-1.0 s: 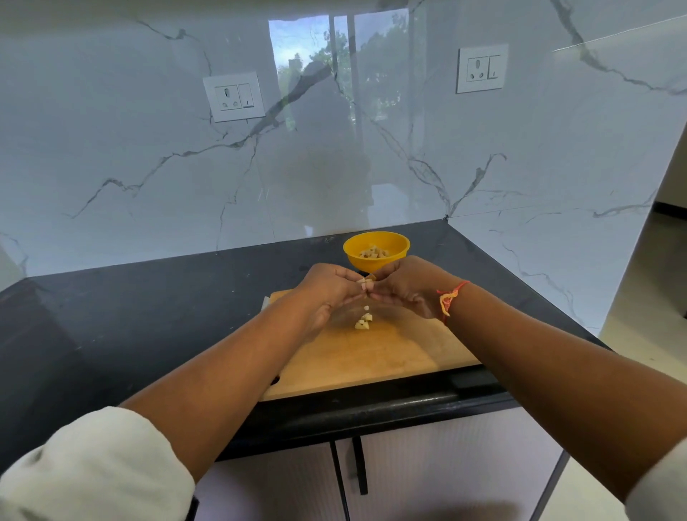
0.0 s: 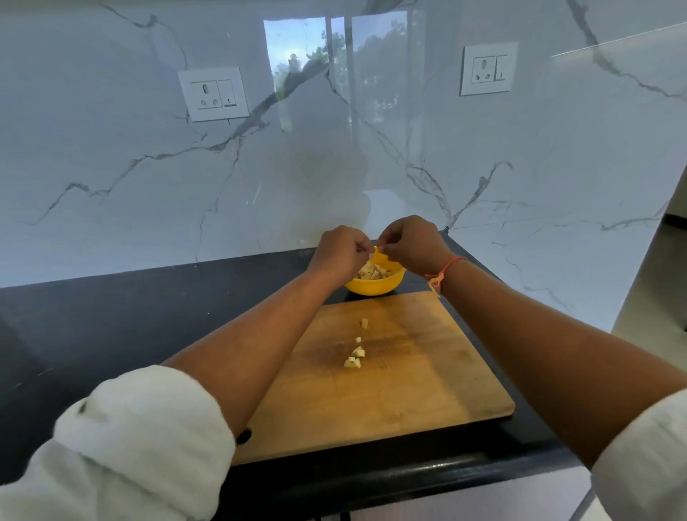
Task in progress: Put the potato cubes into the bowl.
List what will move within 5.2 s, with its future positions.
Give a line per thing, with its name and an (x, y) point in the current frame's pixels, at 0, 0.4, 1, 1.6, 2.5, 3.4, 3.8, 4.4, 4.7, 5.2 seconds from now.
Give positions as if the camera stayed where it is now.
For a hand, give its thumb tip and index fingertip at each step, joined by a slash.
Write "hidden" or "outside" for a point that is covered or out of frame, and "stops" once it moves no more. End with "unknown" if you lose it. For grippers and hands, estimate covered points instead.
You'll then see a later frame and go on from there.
handful of potato cubes: (354, 358) (354, 358) (352, 359) (346, 354) (345, 332) (373, 252) (370, 271) hidden hidden hidden
left hand: (367, 255)/(371, 256) (364, 351)/(359, 337) (348, 367)/(346, 330) (343, 358)/(347, 344) (338, 337)/(345, 332) (365, 253)/(370, 249) (362, 260)/(366, 256) (330, 350)/(338, 350) (327, 351)/(336, 350) (314, 346)/(332, 340)
right hand: (381, 250)/(379, 252) (367, 325)/(359, 327) (356, 362)/(353, 345) (348, 348)/(353, 346) (348, 335)/(339, 332) (385, 250)/(378, 251) (380, 251)/(374, 251) (339, 349)/(345, 348) (332, 348)/(349, 349) (322, 347)/(342, 350)

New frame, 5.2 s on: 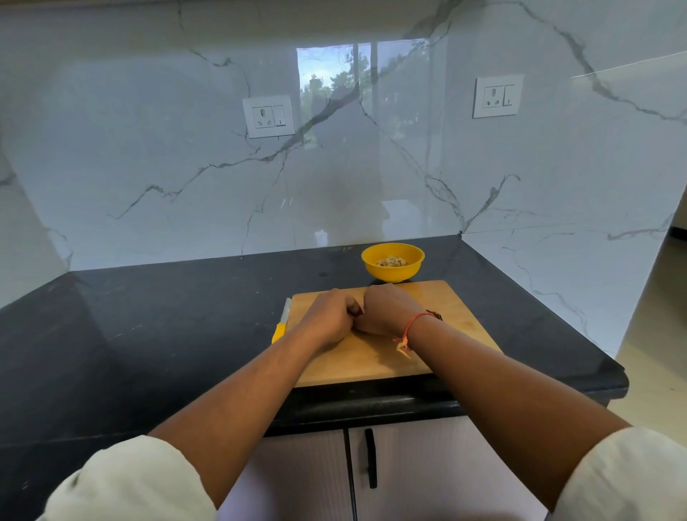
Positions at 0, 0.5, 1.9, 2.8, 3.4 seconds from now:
left hand: (347, 314)/(360, 311) (354, 316)/(361, 313) (352, 321)/(360, 315) (356, 282)/(362, 276) (363, 269)/(366, 261)
right hand: (353, 315)/(369, 317) (354, 316)/(366, 314) (352, 325)/(355, 308) (401, 264)/(404, 250) (401, 248)/(400, 238)

